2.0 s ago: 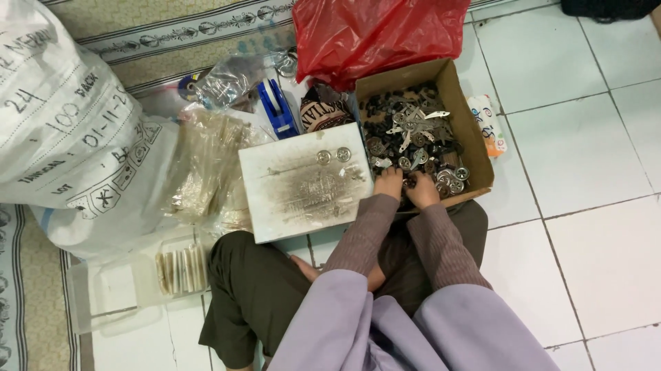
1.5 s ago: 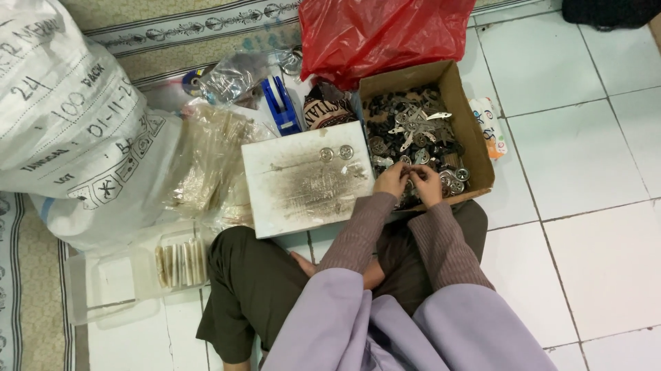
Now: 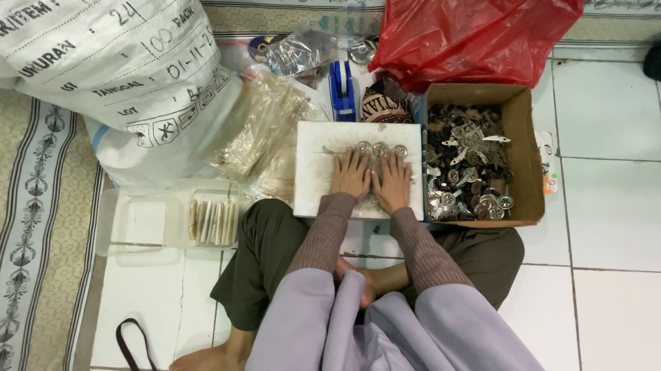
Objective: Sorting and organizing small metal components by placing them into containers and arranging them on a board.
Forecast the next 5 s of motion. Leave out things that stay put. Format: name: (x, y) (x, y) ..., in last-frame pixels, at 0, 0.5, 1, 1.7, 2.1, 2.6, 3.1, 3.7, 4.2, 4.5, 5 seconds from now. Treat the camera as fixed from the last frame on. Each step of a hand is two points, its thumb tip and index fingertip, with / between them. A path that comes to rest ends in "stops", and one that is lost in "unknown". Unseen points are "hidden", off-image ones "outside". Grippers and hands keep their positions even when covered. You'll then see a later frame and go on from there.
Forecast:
round silver metal piece: hidden hidden hidden hidden hidden (453, 186) (406, 174) (395, 166) stops
left hand: (370, 170)/(368, 153) (371, 171)/(375, 152) (369, 170)/(371, 151) (458, 189)/(461, 174) (436, 208)/(439, 193) (454, 192)/(453, 183) (406, 177)/(402, 172) (393, 180)/(391, 164) (391, 180)/(392, 164) (386, 173)/(384, 158) (460, 183)/(464, 168)
right hand: (372, 171)/(381, 154) (372, 169)/(386, 151) (372, 170)/(386, 151) (463, 185)/(462, 181) (445, 202)/(452, 193) (459, 189)/(462, 183) (412, 178)/(416, 175) (397, 166)/(401, 161) (396, 171)/(399, 164) (417, 164)/(420, 156) (476, 178)/(486, 171)

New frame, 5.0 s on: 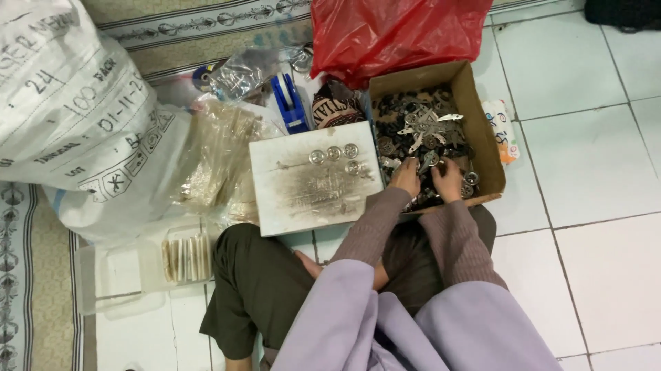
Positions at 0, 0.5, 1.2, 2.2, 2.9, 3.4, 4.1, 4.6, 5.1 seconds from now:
round silver metal piece: hidden hidden (406, 168) (333, 177) (331, 173) stops
round silver metal piece: hidden hidden hidden hidden hidden hidden hidden (406, 168) (319, 180)
left hand: (416, 175)/(418, 160) (412, 182)/(410, 171) (398, 171)/(399, 161) (333, 193)/(331, 181) (335, 193)/(336, 180) (391, 178)/(391, 163) (412, 189)/(411, 170) (405, 170)/(403, 156) (317, 187)/(319, 182)
right hand: (432, 167)/(442, 157) (417, 176)/(423, 161) (413, 168)/(411, 164) (344, 186)/(346, 170) (342, 188)/(342, 176) (415, 163)/(412, 157) (423, 179)/(429, 164) (412, 172)/(414, 163) (337, 191)/(338, 172)

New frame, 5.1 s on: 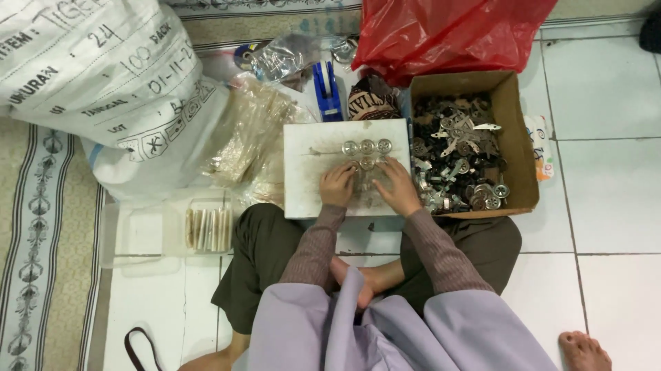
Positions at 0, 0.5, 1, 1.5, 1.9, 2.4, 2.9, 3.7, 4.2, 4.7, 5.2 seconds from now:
round silver metal piece: hidden hidden hidden hidden hidden hidden hidden (450, 168) (432, 161) (387, 175) (389, 174)
left hand: (351, 174)/(354, 169) (357, 182)/(353, 170) (351, 175)/(348, 162) (457, 181)/(455, 157) (447, 187)/(438, 164) (449, 180)/(445, 163) (450, 167)/(446, 163) (443, 170)/(441, 166) (430, 166)/(428, 159) (380, 182)/(378, 168) (388, 187)/(386, 172)
right hand: (373, 179)/(375, 161) (362, 185)/(366, 164) (379, 170)/(384, 151) (466, 174)/(480, 165) (465, 189)/(485, 170) (465, 170)/(477, 156) (461, 164)/(469, 157) (454, 169)/(459, 163) (434, 166)/(436, 160) (393, 174)/(395, 169) (392, 174)/(393, 169)

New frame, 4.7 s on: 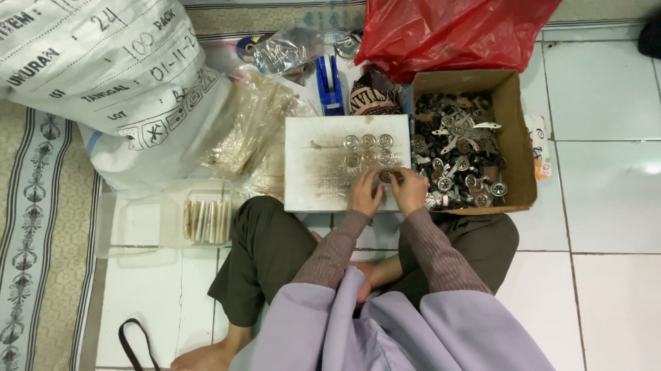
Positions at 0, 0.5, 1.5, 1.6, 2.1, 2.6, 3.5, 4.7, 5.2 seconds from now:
round silver metal piece: hidden hidden (457, 176) (458, 173) (430, 176) (368, 176) (369, 175) stops
left hand: (379, 184)/(377, 169) (386, 189)/(385, 174) (440, 181)/(440, 167) (443, 182)/(440, 168) (426, 180)/(429, 172) (368, 183)/(368, 178) (372, 180)/(371, 168) (430, 170)/(437, 161) (430, 163)/(424, 154)
right hand: (392, 176)/(394, 171) (390, 176)/(391, 171) (456, 179)/(461, 165) (458, 176)/(466, 165) (434, 179)/(436, 170) (380, 185)/(382, 174) (412, 173)/(412, 162) (438, 171)/(441, 162) (452, 167)/(450, 157)

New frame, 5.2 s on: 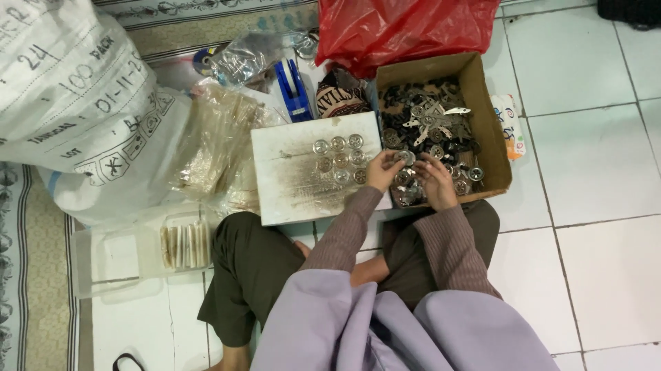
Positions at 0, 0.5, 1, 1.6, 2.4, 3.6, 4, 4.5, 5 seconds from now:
round silver metal piece: (406, 158) (324, 185) (323, 183) (327, 183) stops
left hand: (406, 161)/(399, 152) (323, 189)/(324, 183) (336, 192)/(330, 185) (330, 183)/(328, 175) (410, 166)/(414, 159) (308, 172)/(303, 166) (327, 181)/(319, 166) (335, 179)/(329, 158) (335, 170)/(327, 151)
right hand: (426, 163)/(423, 153) (343, 194)/(345, 174) (345, 190)/(347, 173) (378, 174)/(376, 165) (414, 172)/(413, 156) (342, 182)/(347, 162) (338, 180)/(345, 157) (356, 161)/(360, 142) (347, 169)/(350, 147)

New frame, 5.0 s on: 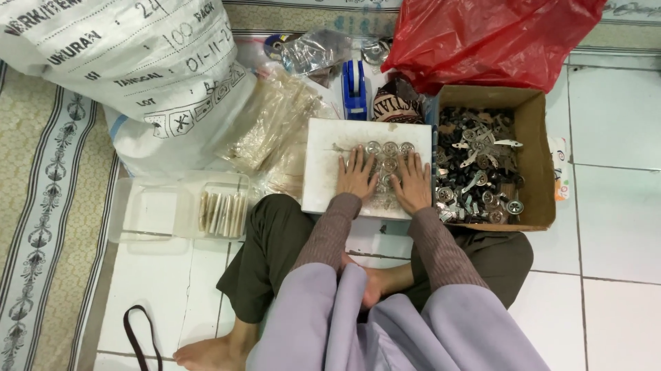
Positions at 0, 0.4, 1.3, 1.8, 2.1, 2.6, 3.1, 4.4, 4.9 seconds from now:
clear plastic bag: hidden hidden hidden hidden (270, 141) (299, 132) (326, 129) (376, 147) (235, 173)
left hand: (379, 174)/(374, 153) (381, 173)/(372, 150) (281, 164)/(272, 153) (275, 168)/(267, 159) (277, 167)/(266, 161) (296, 166)/(296, 160) (296, 181)/(296, 180) (309, 170)/(308, 164) (262, 186)/(256, 189)
right hand: (391, 174)/(398, 153) (388, 175)/(396, 155) (275, 164)/(274, 146) (271, 165)/(270, 148) (274, 167)/(272, 148) (296, 138)/(303, 127) (340, 129)/(330, 116) (420, 128)/(401, 126) (363, 172)/(365, 158)

